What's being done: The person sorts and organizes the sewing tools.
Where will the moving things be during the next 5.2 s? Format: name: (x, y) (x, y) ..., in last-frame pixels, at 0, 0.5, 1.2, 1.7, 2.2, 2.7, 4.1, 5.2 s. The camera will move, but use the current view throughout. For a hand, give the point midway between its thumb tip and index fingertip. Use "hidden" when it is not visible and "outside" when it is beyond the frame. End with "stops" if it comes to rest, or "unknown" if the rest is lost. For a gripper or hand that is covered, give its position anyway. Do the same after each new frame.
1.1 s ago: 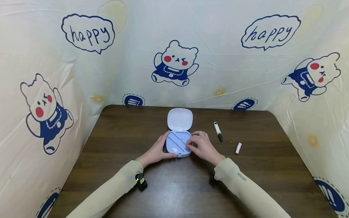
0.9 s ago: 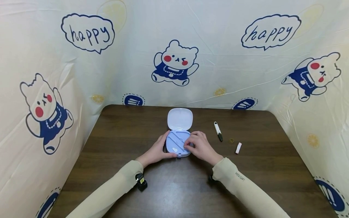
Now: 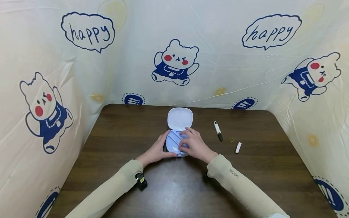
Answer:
right hand: (175, 150) (174, 151) (183, 145) (194, 144) (207, 143) (221, 141) (217, 137) (217, 141)

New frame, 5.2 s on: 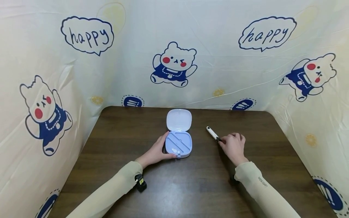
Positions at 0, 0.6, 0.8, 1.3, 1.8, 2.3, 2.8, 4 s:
white and black thread snips: (214, 135) (209, 137) (206, 137) (200, 138) (191, 139) (184, 141) (180, 142) (179, 142)
right hand: (216, 141) (211, 143) (209, 144) (202, 145) (193, 145) (186, 147) (181, 148) (180, 148)

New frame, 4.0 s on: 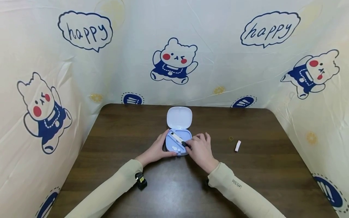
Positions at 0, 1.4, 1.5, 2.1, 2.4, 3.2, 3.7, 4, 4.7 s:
small pink chalk stick: (238, 146) (238, 146) (238, 146) hidden hidden (238, 144) (236, 145) (236, 144) (229, 142)
right hand: (180, 146) (197, 143) (200, 143) (218, 143) (227, 144) (233, 148) (234, 150) (234, 149) (228, 148)

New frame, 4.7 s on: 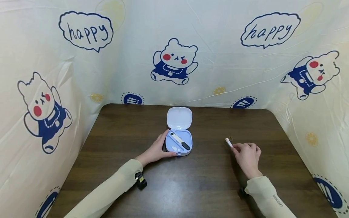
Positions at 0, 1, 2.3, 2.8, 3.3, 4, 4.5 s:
small pink chalk stick: (229, 143) (211, 141) (190, 136) (184, 135) stops
right hand: (228, 148) (210, 146) (188, 140) (182, 138) (181, 139) (181, 140) (185, 140)

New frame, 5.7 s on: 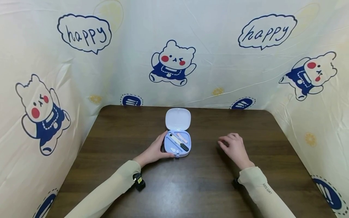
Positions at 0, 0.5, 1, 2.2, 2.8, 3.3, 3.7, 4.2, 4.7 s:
gold thimble ring: (229, 139) (229, 139) (229, 139) (227, 139) (221, 139) (215, 138) (211, 137) (204, 136) (196, 135)
right hand: (215, 141) (222, 140) (226, 140) (223, 139) (217, 139) (211, 139) (206, 139) (200, 138) (191, 137)

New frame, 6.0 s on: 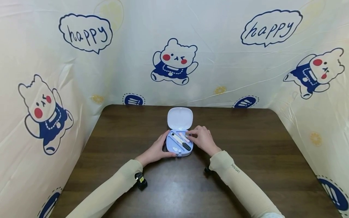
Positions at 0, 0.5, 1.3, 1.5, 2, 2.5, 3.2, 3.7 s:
right hand: (182, 136) (182, 135) (186, 110) (184, 108) (183, 108) (182, 110) (183, 117) (183, 119)

